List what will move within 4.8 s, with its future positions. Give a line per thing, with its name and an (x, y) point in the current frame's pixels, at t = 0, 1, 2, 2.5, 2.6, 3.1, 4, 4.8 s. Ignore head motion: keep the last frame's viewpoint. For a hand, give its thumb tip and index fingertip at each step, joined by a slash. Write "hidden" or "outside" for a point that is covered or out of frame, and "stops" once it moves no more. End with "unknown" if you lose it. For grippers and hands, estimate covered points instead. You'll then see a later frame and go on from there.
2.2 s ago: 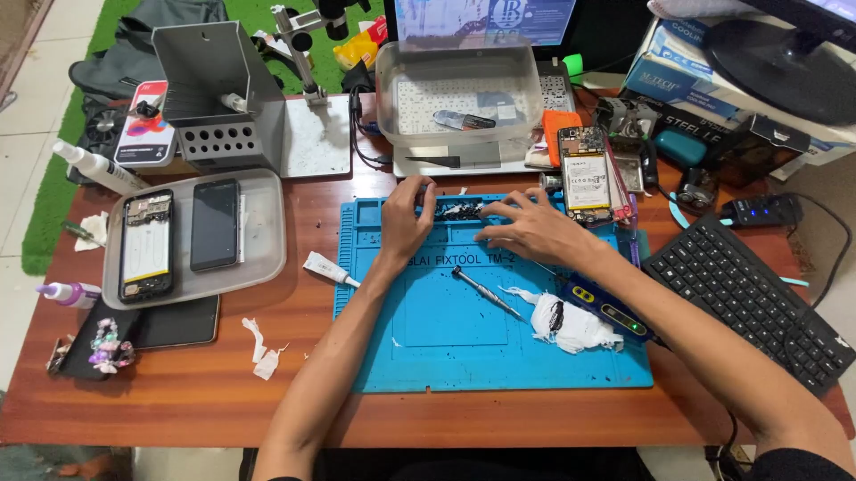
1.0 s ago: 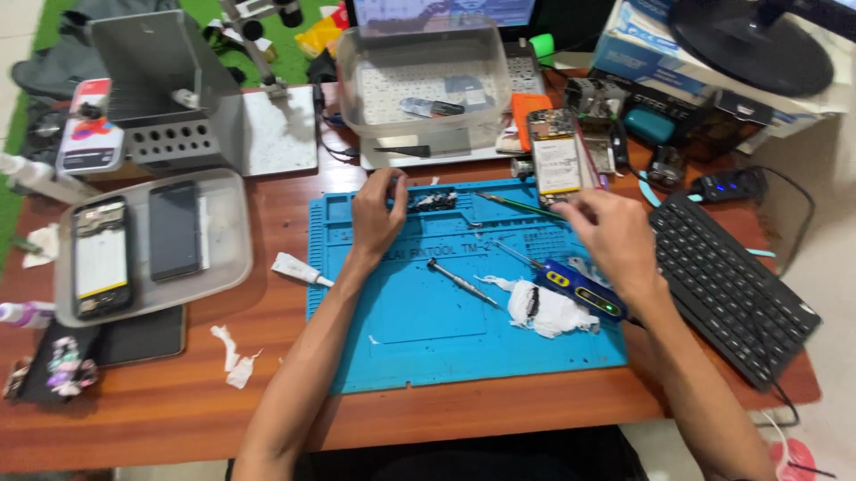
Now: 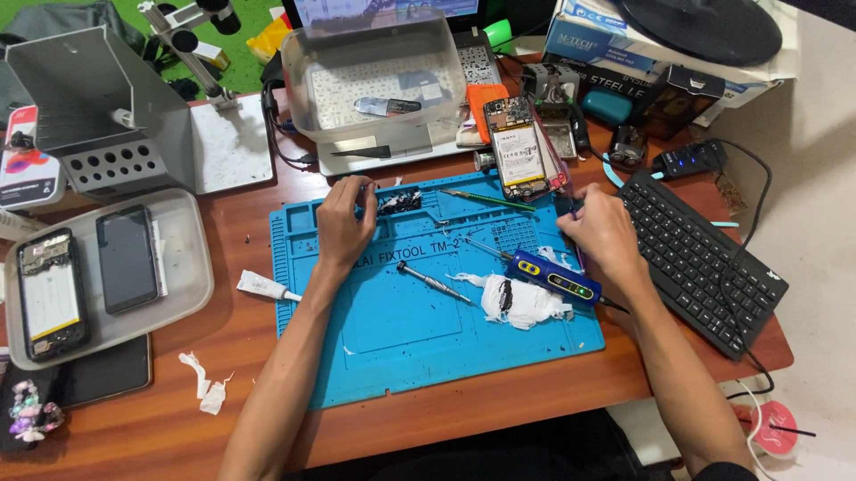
purple toothbrush: (574, 211) (604, 237) (586, 158) (590, 239) (568, 245) (501, 197) (466, 152) (469, 276)
blue and yellow electric rotary tool: (552, 278) (592, 262) (603, 281) stops
crumpled white tissue with black stain: (519, 302) (519, 302) (519, 302) (531, 294) (523, 287) (462, 235) (422, 92) (422, 92)
left hand: (371, 185)/(374, 188) (372, 186)/(375, 187) (473, 257)/(477, 251) (515, 309)/(509, 282) (516, 297)/(512, 275) (469, 229)/(472, 210) (405, 204)/(404, 209) (409, 220)/(417, 224)
right hand: (567, 219)/(577, 204) (571, 267)/(603, 264) (565, 192)/(578, 182) (562, 284)/(576, 259) (545, 292)/(560, 269) (467, 236)/(488, 217) (467, 161)/(478, 165) (472, 278)/(462, 271)

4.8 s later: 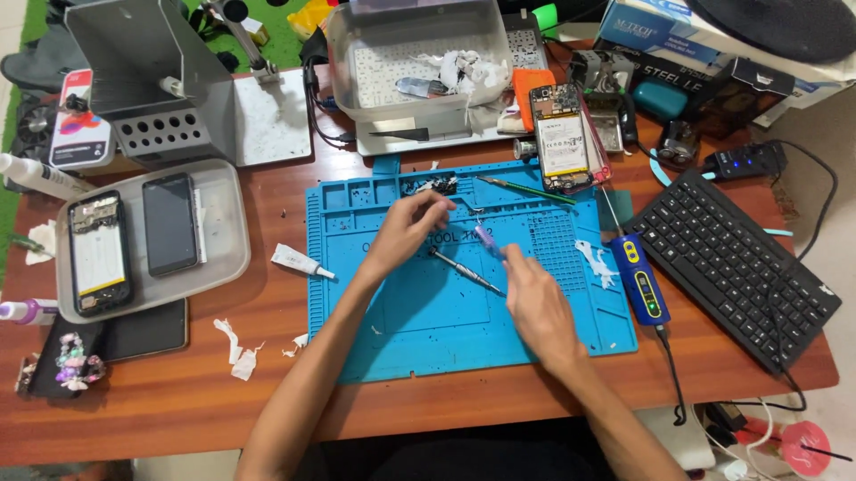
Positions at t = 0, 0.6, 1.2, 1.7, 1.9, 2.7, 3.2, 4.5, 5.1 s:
purple toothbrush: (507, 265) (514, 249) (489, 251) (476, 244) (491, 223) (477, 224) (468, 227) (450, 218) (447, 206)
left hand: (446, 204)/(453, 209) (425, 221)/(433, 217) (403, 204)/(418, 207) (370, 194)/(406, 200) (368, 193)/(406, 201) (352, 191)/(397, 199) (356, 192)/(398, 201) (305, 197)/(352, 195) (354, 194)/(391, 200)
right hand: (506, 268)/(496, 260) (516, 255)/(509, 247) (492, 261)/(480, 252) (477, 253)/(471, 246) (492, 228)/(487, 221) (479, 229)/(468, 224) (468, 236)/(454, 229) (466, 216)/(435, 212) (454, 203)/(428, 198)

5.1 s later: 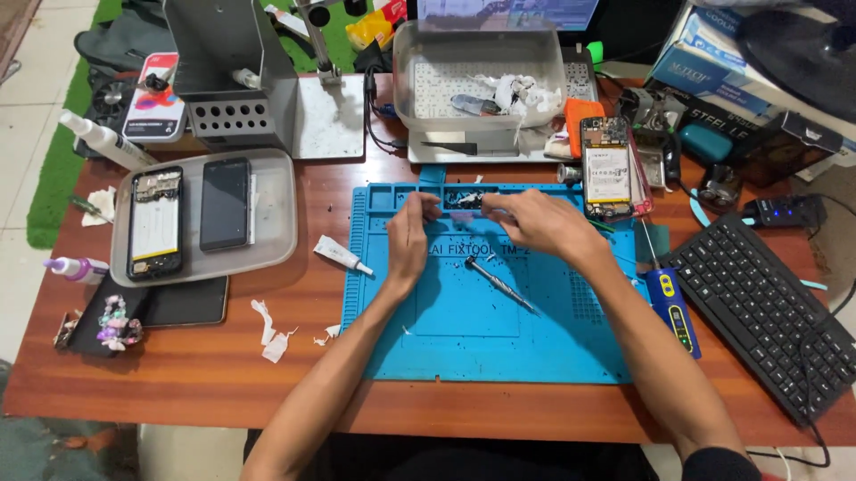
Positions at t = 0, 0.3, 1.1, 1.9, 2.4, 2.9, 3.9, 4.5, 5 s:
purple toothbrush: (492, 218) (498, 228) (501, 228) (537, 240) (565, 249) (576, 269) stops
flat metal pry blade: (475, 104) (475, 104) (475, 104) (475, 104) (475, 104) (475, 104) (491, 85) (517, 245) (491, 245)
left hand: (409, 195)/(441, 205) (416, 197)/(447, 202) (427, 199)/(453, 200) (453, 231)/(473, 207) (449, 235)/(474, 221) (467, 232)/(477, 227) (447, 253)/(459, 264) (440, 241)/(458, 245) (442, 246)/(469, 241)
right hand: (502, 215)/(476, 208) (508, 220)/(482, 214) (513, 226)/(487, 216) (532, 242)/(527, 231) (558, 251)/(554, 244) (530, 158)/(527, 161) (500, 89)/(507, 88) (524, 244)/(524, 243) (498, 242)/(496, 238)

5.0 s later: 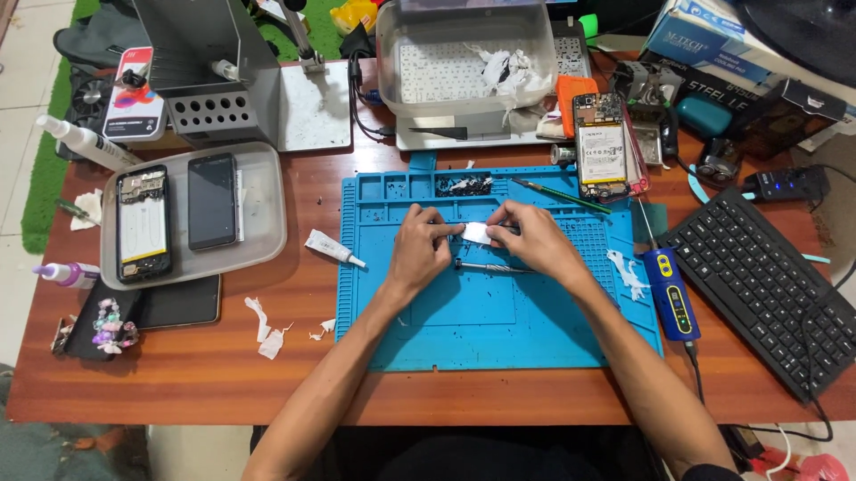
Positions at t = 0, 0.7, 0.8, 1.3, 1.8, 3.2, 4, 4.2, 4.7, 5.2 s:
flat metal pry blade: (484, 234) (486, 185) (486, 177) (489, 225) (521, 247) (513, 246) (480, 248) (481, 248) (478, 240) (494, 98)
left hand: (435, 237)/(462, 231) (425, 218)/(453, 214) (426, 220)/(451, 215) (432, 217)/(446, 207) (443, 249)/(439, 239) (453, 251)/(446, 240) (460, 247)/(446, 239) (461, 247)/(446, 239) (456, 219)/(442, 226) (445, 214)/(438, 221)
right hand: (491, 231)/(489, 227) (493, 185)/(492, 180) (500, 182)/(489, 178) (498, 220)/(490, 215) (529, 244)/(524, 239) (509, 240)/(509, 240) (475, 242)/(471, 245) (476, 244)/(474, 242) (474, 235)/(474, 232) (497, 86)/(497, 86)

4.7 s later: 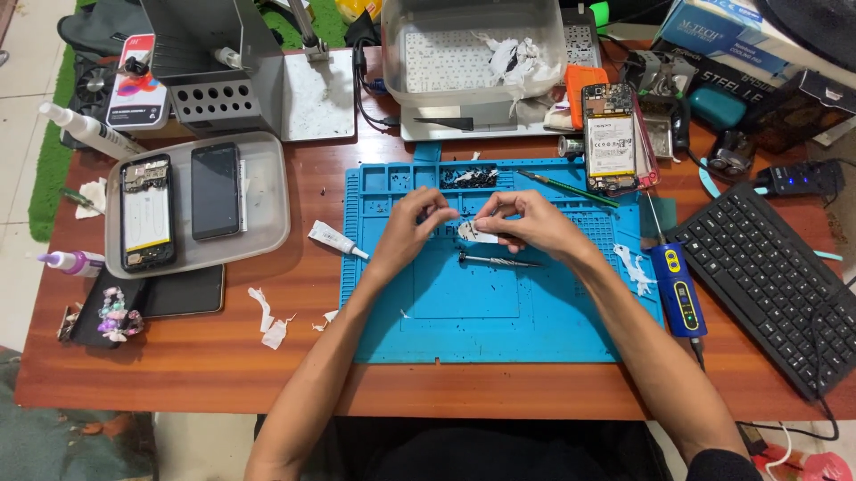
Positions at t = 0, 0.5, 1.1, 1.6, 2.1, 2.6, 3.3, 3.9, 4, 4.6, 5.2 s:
flat metal pry blade: (481, 232) (500, 86) (492, 102) (493, 156) (483, 199) (484, 198) (514, 199) (498, 217) (497, 215) (510, 230) (477, 226)
left hand: (460, 210)/(445, 218) (449, 205)/(442, 213) (451, 206)/(442, 216) (452, 206)/(448, 212) (461, 217)/(455, 213) (462, 215)/(459, 209) (462, 206)/(461, 216) (466, 217)/(460, 223) (468, 216)/(462, 221) (439, 214)/(452, 199) (456, 233)/(458, 231)
right hand: (478, 227)/(478, 224) (504, 75)/(504, 74) (490, 98)/(490, 102) (499, 157)/(498, 152) (481, 194)/(478, 192) (482, 188)/(481, 194) (515, 200)/(512, 195) (503, 226)/(494, 213) (501, 226)/(494, 211) (511, 234)/(511, 216) (476, 229)/(475, 217)

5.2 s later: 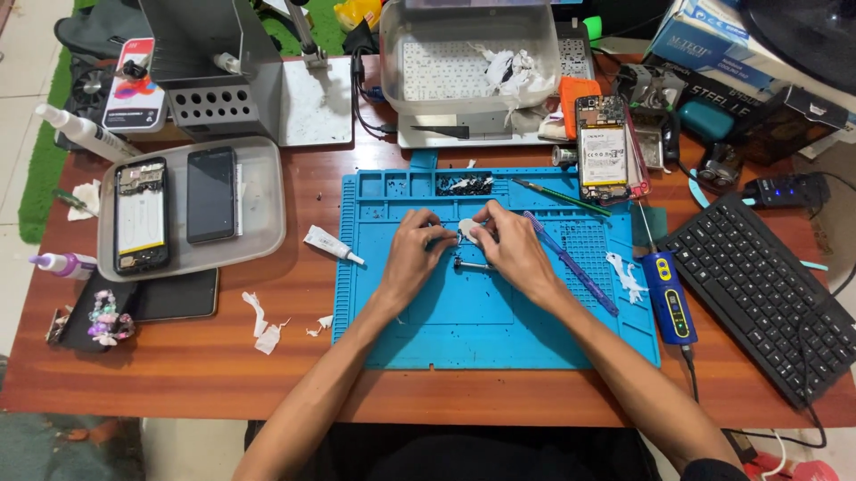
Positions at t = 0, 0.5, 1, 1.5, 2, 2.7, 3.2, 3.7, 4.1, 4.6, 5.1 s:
flat metal pry blade: (473, 232) (474, 240) (471, 218) (475, 209) (478, 198) (493, 206) (497, 207) (493, 234) (470, 233) (459, 236) (466, 200)
left hand: (453, 239)/(454, 237) (462, 231)/(462, 227) (442, 212)/(450, 204) (432, 207)/(438, 202) (429, 207)/(449, 207) (446, 206)/(460, 202) (454, 178)/(447, 174) (428, 239)/(436, 228) (427, 241)/(439, 228) (430, 245)/(446, 230) (410, 229)/(429, 208)
right hand: (472, 235)/(472, 224) (473, 229)/(471, 221) (476, 211)/(474, 202) (474, 174)/(464, 171) (480, 199)/(480, 197) (491, 205)/(489, 199) (504, 209)/(499, 204) (498, 230)/(497, 230) (476, 228)/(474, 230) (459, 230)/(458, 229) (472, 193)/(472, 191)

